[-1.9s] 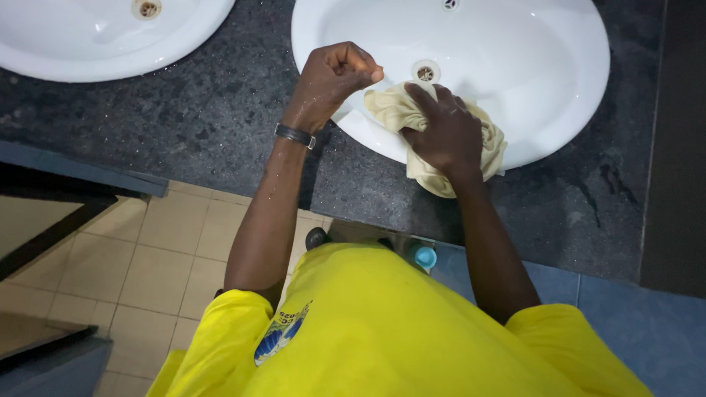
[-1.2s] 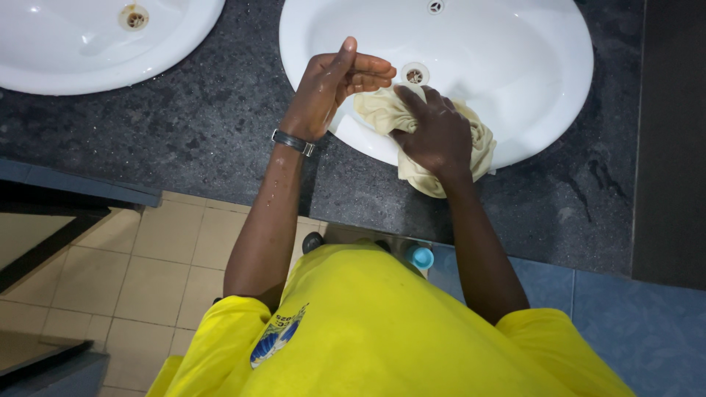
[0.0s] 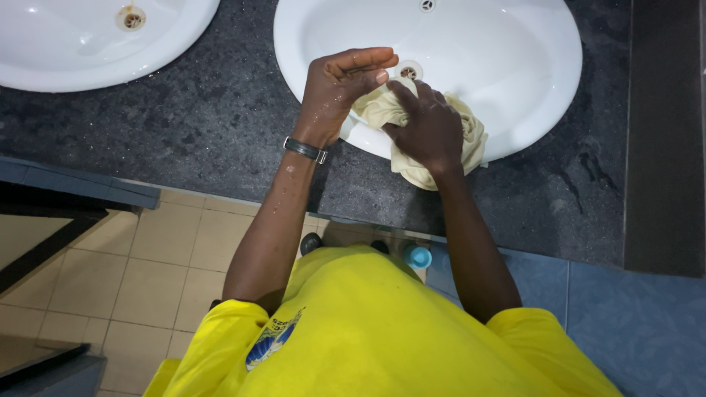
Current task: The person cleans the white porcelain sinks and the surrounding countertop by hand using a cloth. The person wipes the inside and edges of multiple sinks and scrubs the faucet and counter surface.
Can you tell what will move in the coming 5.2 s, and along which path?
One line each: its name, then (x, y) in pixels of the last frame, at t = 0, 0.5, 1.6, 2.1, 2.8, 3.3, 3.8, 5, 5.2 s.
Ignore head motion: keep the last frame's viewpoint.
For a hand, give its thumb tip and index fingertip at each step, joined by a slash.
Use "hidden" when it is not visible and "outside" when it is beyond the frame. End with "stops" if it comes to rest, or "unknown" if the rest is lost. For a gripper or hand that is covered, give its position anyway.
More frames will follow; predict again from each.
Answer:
cream cleaning cloth: (421, 129) (423, 129) (429, 127) (427, 126) (438, 126) (438, 127) (351, 81) outside outside
left hand: (385, 78)/(387, 52) (383, 71)/(380, 65) (394, 74)/(384, 57) (380, 66)/(371, 54) (359, 47)/outside (344, 41)/(352, 37) outside/(306, 6) (302, 9)/outside outside
right hand: (384, 126)/(391, 80) (384, 128)/(393, 80) (386, 125)/(394, 78) (391, 125)/(396, 79) (403, 128)/(408, 81) (401, 127)/(406, 80) (312, 91)/(313, 48) outside outside

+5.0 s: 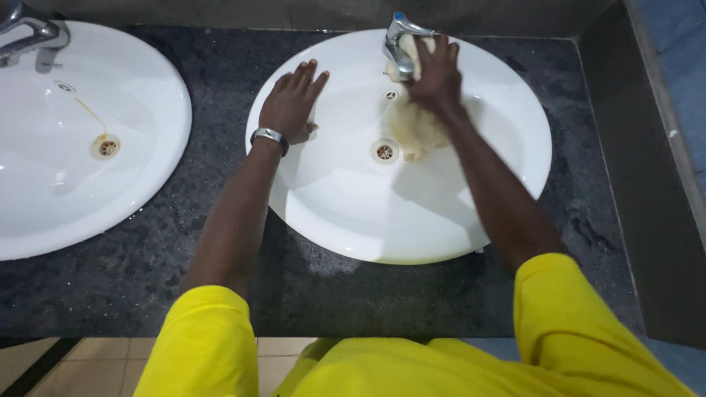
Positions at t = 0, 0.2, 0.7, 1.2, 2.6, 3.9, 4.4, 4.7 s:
cream cleaning cloth: (421, 108) (376, 113) (419, 83) (517, 172) (337, 190) hidden (624, 238) (596, 194)
left hand: (313, 131)/(326, 73) (333, 118)/(350, 60) (336, 110)/(355, 70) (339, 107)/(354, 61) (369, 97)/(376, 71) (545, 193)/(544, 156) (559, 194)/(563, 169) (559, 186)/(556, 159)
right hand: (409, 78)/(420, 35) (381, 85)/(396, 48) (403, 53)/(395, 11) (511, 169)/(525, 125) (333, 211)/(339, 159) unknown

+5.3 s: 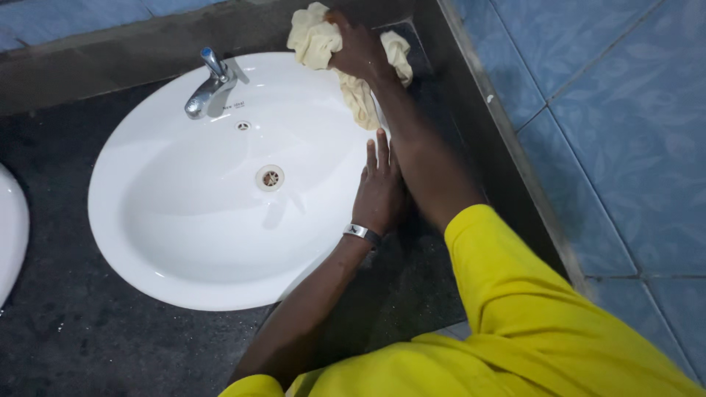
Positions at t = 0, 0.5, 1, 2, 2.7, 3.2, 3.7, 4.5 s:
cream cleaning cloth: (340, 61) (389, 58) (356, 61) (394, 101) (421, 138) (360, 321) (483, 198) (425, 214)
left hand: (401, 179)/(392, 139) (413, 179)/(396, 138) (397, 181)/(386, 143) (394, 176)/(368, 140) (400, 211)/(392, 179) (338, 274)/(332, 275) (314, 281)/(311, 256) (379, 251)/(354, 225)
right hand: (324, 60)/(332, 19) (379, 51)/(387, 28) (300, 70)/(297, 43) (376, 116)/(378, 70) (409, 154)/(411, 115) (338, 325)/(346, 280) (472, 201)/(479, 163) (413, 202)/(417, 174)

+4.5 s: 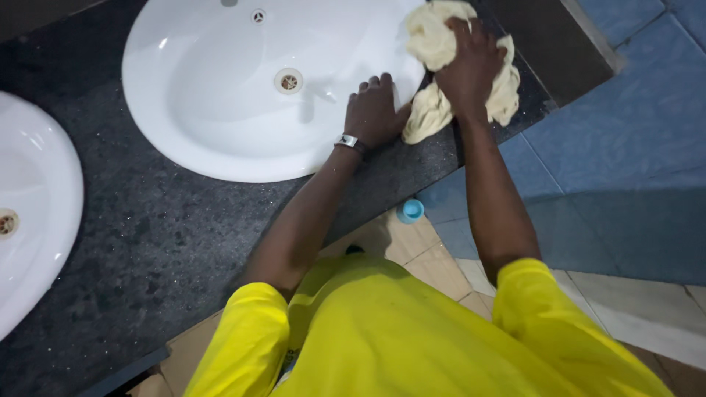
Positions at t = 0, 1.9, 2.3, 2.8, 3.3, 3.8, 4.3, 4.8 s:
cream cleaning cloth: (452, 68) (428, 95) (414, 99) (465, 82) (482, 70) (459, 57) (427, 61) (411, 76)
left hand: (411, 106)/(385, 86) (366, 113)/(378, 107) (376, 112)/(380, 106) (385, 122)/(389, 108) (378, 123)/(386, 101) (377, 126)/(388, 102) (375, 125)/(385, 96) (373, 124)/(384, 63)
right hand: (440, 60)/(448, 23) (437, 73)/(474, 50) (391, 132)/(438, 92) (491, 100)/(499, 54) (511, 83)/(527, 48) (474, 58)/(485, 6) (430, 88)/(451, 31) (396, 101)/(438, 53)

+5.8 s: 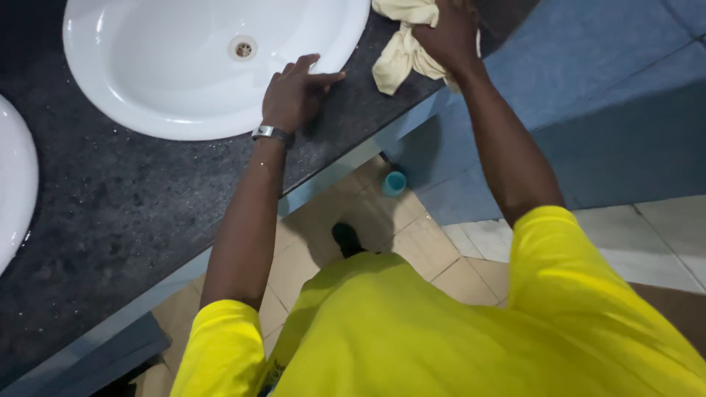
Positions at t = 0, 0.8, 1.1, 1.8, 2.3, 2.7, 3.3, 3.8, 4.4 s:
cream cleaning cloth: (410, 35) (344, 98) (245, 162) (10, 144) (71, 190) (13, 95) (24, 138) outside (81, 164)
left hand: (323, 89)/(342, 74) (333, 131)/(332, 110) (246, 191)/(244, 173) (60, 228)/(10, 194) (32, 213)/(43, 203) (23, 186)/outside outside outside (48, 209)/(20, 180)
right hand: (416, 31)/outside (352, 138)/(353, 88) (264, 197)/(236, 148) (44, 162)/(0, 122) (88, 243)/(45, 183) (26, 126)/outside (46, 171)/(14, 139) outside (108, 200)/(70, 166)

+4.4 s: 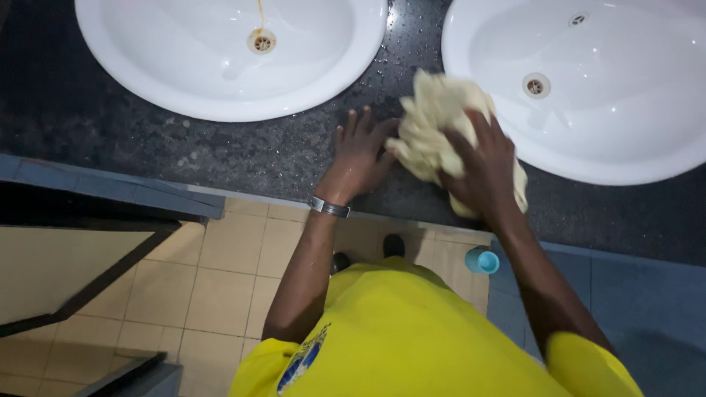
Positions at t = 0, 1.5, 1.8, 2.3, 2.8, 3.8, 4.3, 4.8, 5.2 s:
cream cleaning cloth: (452, 135) outside outside outside outside outside (450, 39) (404, 161) (412, 97)
left hand: (395, 153)/(392, 116) (447, 66)/(446, 31) (458, 63)/(454, 29) (451, 64)/(448, 33) (451, 61)/(448, 28) (454, 61)/(448, 35) (460, 100)/(452, 109) (367, 167)/(362, 184) (390, 134)/(382, 140)
right hand: (439, 173)/(446, 132) outside outside outside outside outside (463, 35)/(445, 10) (394, 174)/(410, 139) (401, 79)/(408, 37)

